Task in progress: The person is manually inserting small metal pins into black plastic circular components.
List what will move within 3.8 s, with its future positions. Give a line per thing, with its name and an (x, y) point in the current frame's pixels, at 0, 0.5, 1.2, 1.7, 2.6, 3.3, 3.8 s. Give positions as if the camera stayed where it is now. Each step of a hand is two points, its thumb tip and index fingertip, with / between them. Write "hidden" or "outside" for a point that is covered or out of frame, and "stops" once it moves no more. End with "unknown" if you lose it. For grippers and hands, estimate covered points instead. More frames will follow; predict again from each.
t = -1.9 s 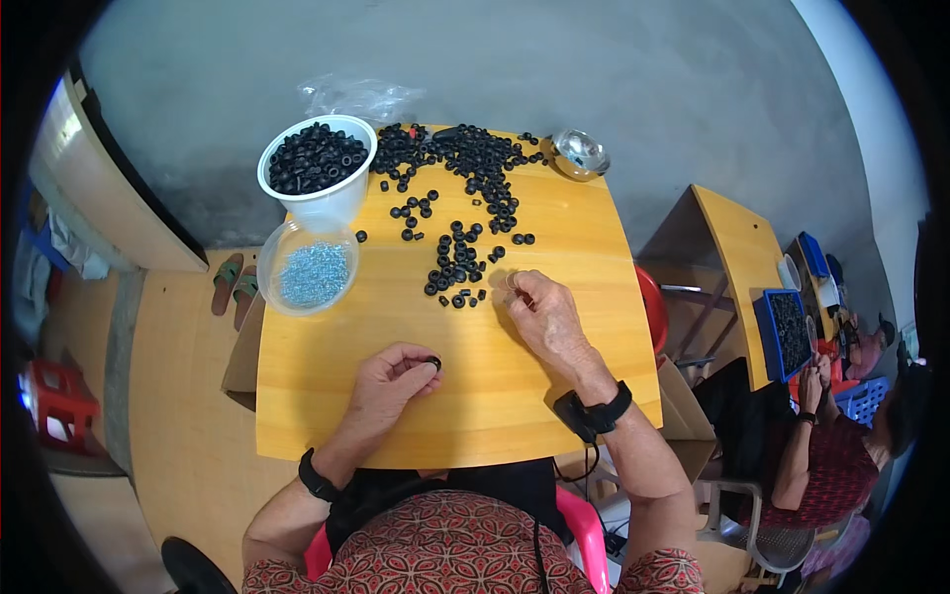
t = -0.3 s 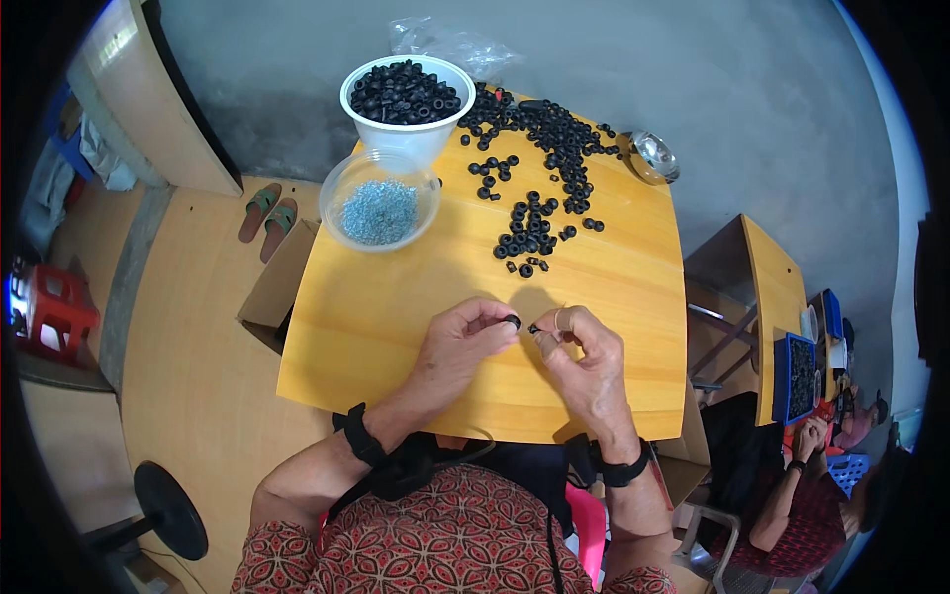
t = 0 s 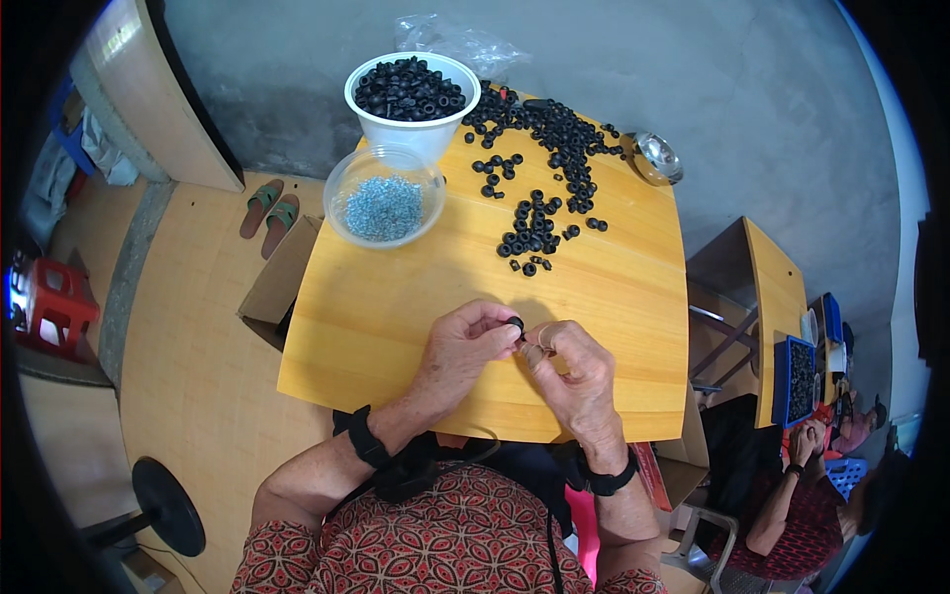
black plastic ring: (514, 325) (519, 325) (482, 312) (475, 313) (479, 318) (455, 298) (456, 295)
small black plastic plug: (524, 340) (529, 340) (519, 310) (509, 276) stops
bunch of small metal pins: hidden hidden hidden hidden (380, 204) (499, 234) (480, 258)
left hand: (514, 330)/(516, 317) (518, 333)/(519, 318) (481, 318)/(484, 304) (475, 323)/(477, 307) (483, 332)/(481, 317) (456, 305)/(458, 293) (457, 301)/(457, 288)
right hand: (531, 347)/(538, 341) (531, 351)/(540, 344) (525, 312)/(528, 313) (530, 233)/(531, 230) (407, 217)/(391, 207) (502, 245)/(502, 233) (513, 197)/(508, 188)

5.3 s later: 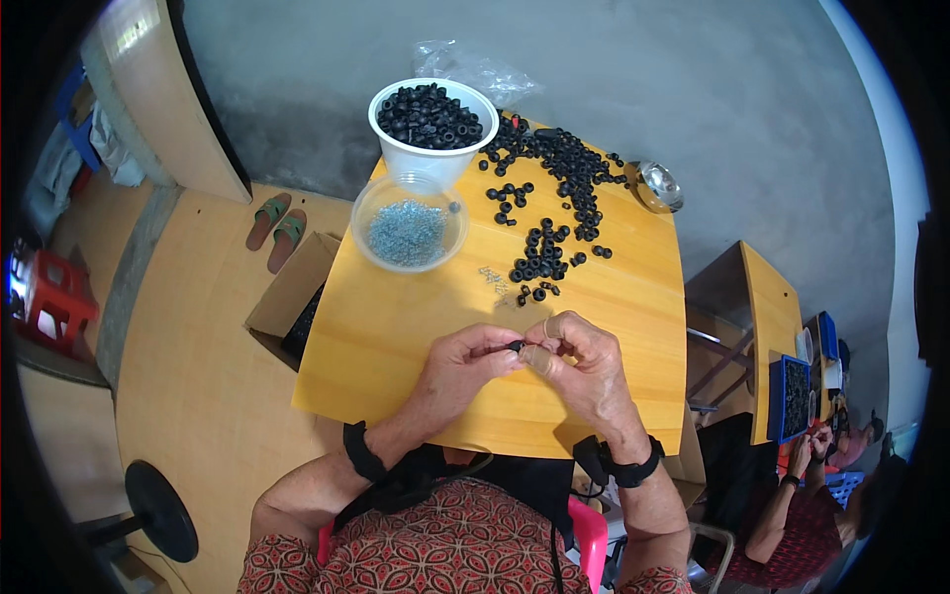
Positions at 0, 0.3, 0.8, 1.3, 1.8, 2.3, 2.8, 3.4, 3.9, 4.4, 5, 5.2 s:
black plastic ring: (514, 346) (512, 348) (505, 346) (508, 342) (525, 350) (534, 357) (543, 356) (537, 360) (541, 356) (551, 361) stops
small black plastic plug: (555, 290) (555, 290) (555, 291) (546, 306) (539, 349) (561, 351) (560, 352) (555, 361) hidden hidden hidden hidden
left hand: (513, 358)/(519, 340) (509, 358)/(518, 342) (505, 353)/(509, 342) (503, 350)/(509, 337) (520, 358)/(528, 343) (528, 363)/(536, 349) (540, 368)/(548, 350) (534, 369)/(542, 355) (534, 359)/(541, 354) (546, 360)/(552, 358) (546, 357)/(552, 353) (552, 362)/(558, 358)
right hand: (533, 354)/(540, 348) (534, 362)/(536, 353) (569, 292)/(571, 290) (545, 317)/(552, 313) (544, 358)/(545, 347) (562, 359)/(564, 353) (560, 364)/(569, 365) (555, 374)/(558, 365) (544, 374)/(557, 355) (552, 373)/(569, 368) stops

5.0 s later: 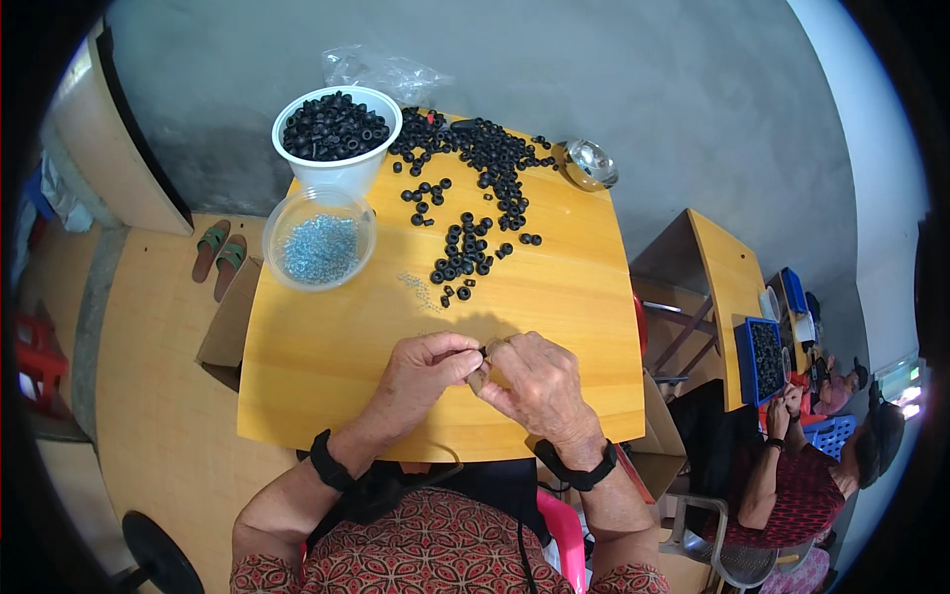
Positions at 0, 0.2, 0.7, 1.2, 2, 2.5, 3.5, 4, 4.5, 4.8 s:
left hand: (475, 356)/(483, 351) (482, 361)/(491, 355) (484, 345)/(494, 339) (482, 371)/(482, 375) (480, 363)/(486, 359) (488, 361)/(491, 354) (480, 362)/(486, 353) (485, 373)/(497, 364) (483, 364)/(493, 355) (487, 364)/(495, 349)
right hand: (481, 369)/(499, 363) (481, 372)/(500, 363) (489, 358)/(503, 347) (492, 368)/(509, 375) (484, 362)/(506, 369) (494, 363)/(513, 365) (493, 370)/(501, 354) (513, 368)/(503, 360) (509, 365)/(506, 355) (519, 365)/(519, 353)

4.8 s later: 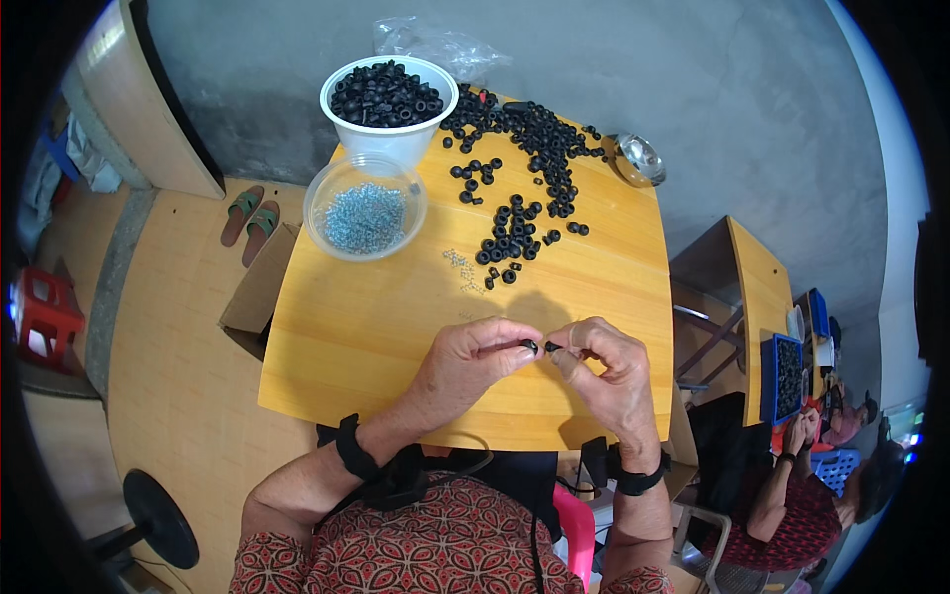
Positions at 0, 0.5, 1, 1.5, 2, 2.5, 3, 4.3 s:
small black plastic plug: (552, 347) (541, 350) (542, 343) (549, 344) (536, 348) (530, 356) (532, 353) (537, 342)
right hand: (561, 357)/(562, 346) (551, 358)/(550, 348) (544, 352)/(550, 342) (550, 353)/(558, 343) (539, 359)/(547, 354) (534, 368)/(536, 349) (530, 371)/(541, 346) (532, 362)/(552, 356)

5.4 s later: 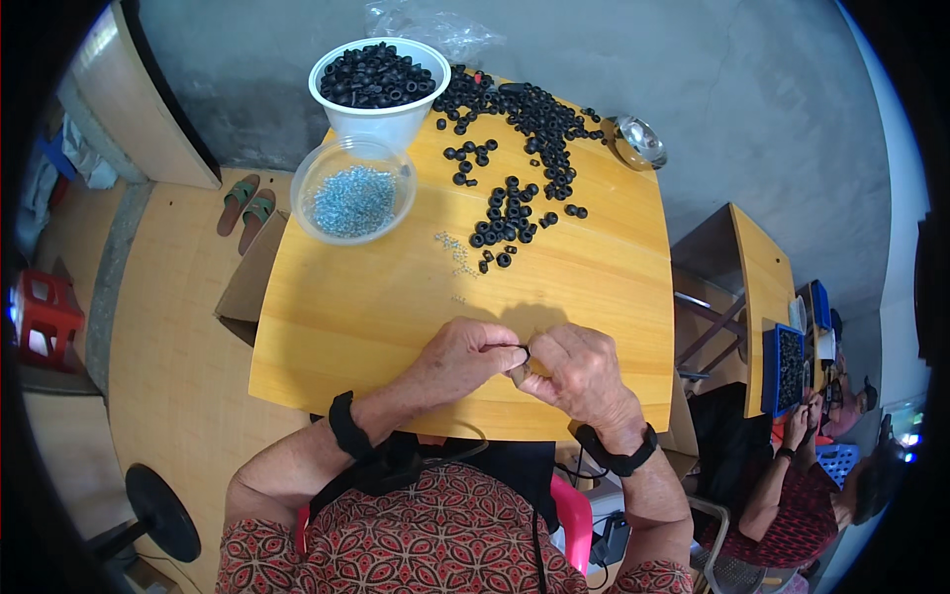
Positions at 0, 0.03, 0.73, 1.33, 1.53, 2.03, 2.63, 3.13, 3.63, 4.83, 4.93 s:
black plastic ring: (524, 353) (524, 353) (252, 210) hidden hidden hidden hidden hidden hidden hidden hidden
small black plastic plug: (527, 355) (527, 354) (253, 210) hidden hidden hidden hidden hidden hidden hidden hidden
black plastic ring: (503, 260) (503, 260) (503, 260) (488, 283) (482, 292) (469, 312) (462, 328) (423, 309) (450, 306) (466, 318) (467, 311)
small metal pin: hidden hidden hidden hidden hidden hidden hidden (461, 290) (469, 306) (474, 323) (472, 313)
left hand: (516, 354)/(517, 358) (515, 355)/(516, 359) (248, 221)/(254, 203) (312, 271)/(321, 247) (377, 298)/(388, 289) (457, 308)/(465, 289) (457, 331)/(466, 316) (421, 314)/(431, 303) (448, 318)/(454, 298) (465, 323)/(471, 310) (465, 322)/(471, 307)
right hand: (523, 359)/(544, 359) (522, 360)/(543, 361) (571, 304)/(574, 286) (500, 239)/(494, 226) (484, 241)/(477, 227) (476, 322)/(473, 306) (476, 351)/(469, 329) (472, 301)/(470, 287) (474, 317)/(480, 309) (482, 335)/(487, 319) (499, 322)/(504, 308)

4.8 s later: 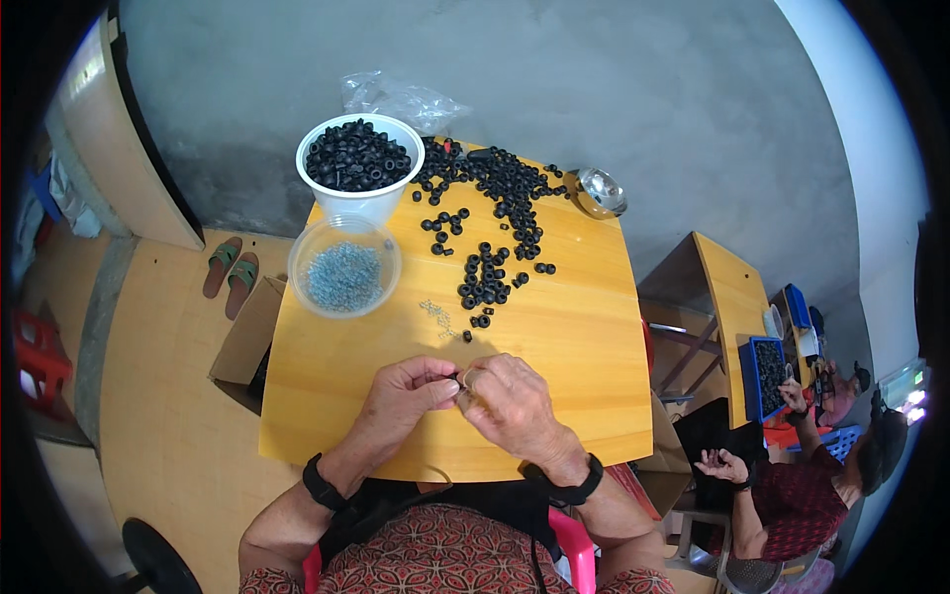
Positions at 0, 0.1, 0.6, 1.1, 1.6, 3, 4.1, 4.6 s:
black plastic ring: (453, 379) (453, 373) (459, 381) (451, 365) (463, 365) (482, 381) (497, 386) (501, 373)
small metal pin: (460, 383) (457, 374) (463, 382) (456, 366) (467, 364) hidden hidden hidden
small black plastic plug: hidden hidden (518, 286) (510, 323) (474, 376) (492, 377) hidden (506, 375)
left hand: (452, 384)/(457, 371) (452, 382)/(456, 368) (457, 391)/(460, 379) (451, 368)/(453, 356) (464, 377)/(462, 356) (481, 391)/(488, 374) (493, 391)/(502, 381) (499, 384)/(503, 382)
right hand: (468, 393)/(471, 379) (483, 380)/(486, 368) (523, 293)/(523, 284) (508, 327)/(510, 317) (479, 387)/(483, 381) (502, 383)/(501, 376) (494, 402)/(503, 378) (500, 397)/(515, 384)

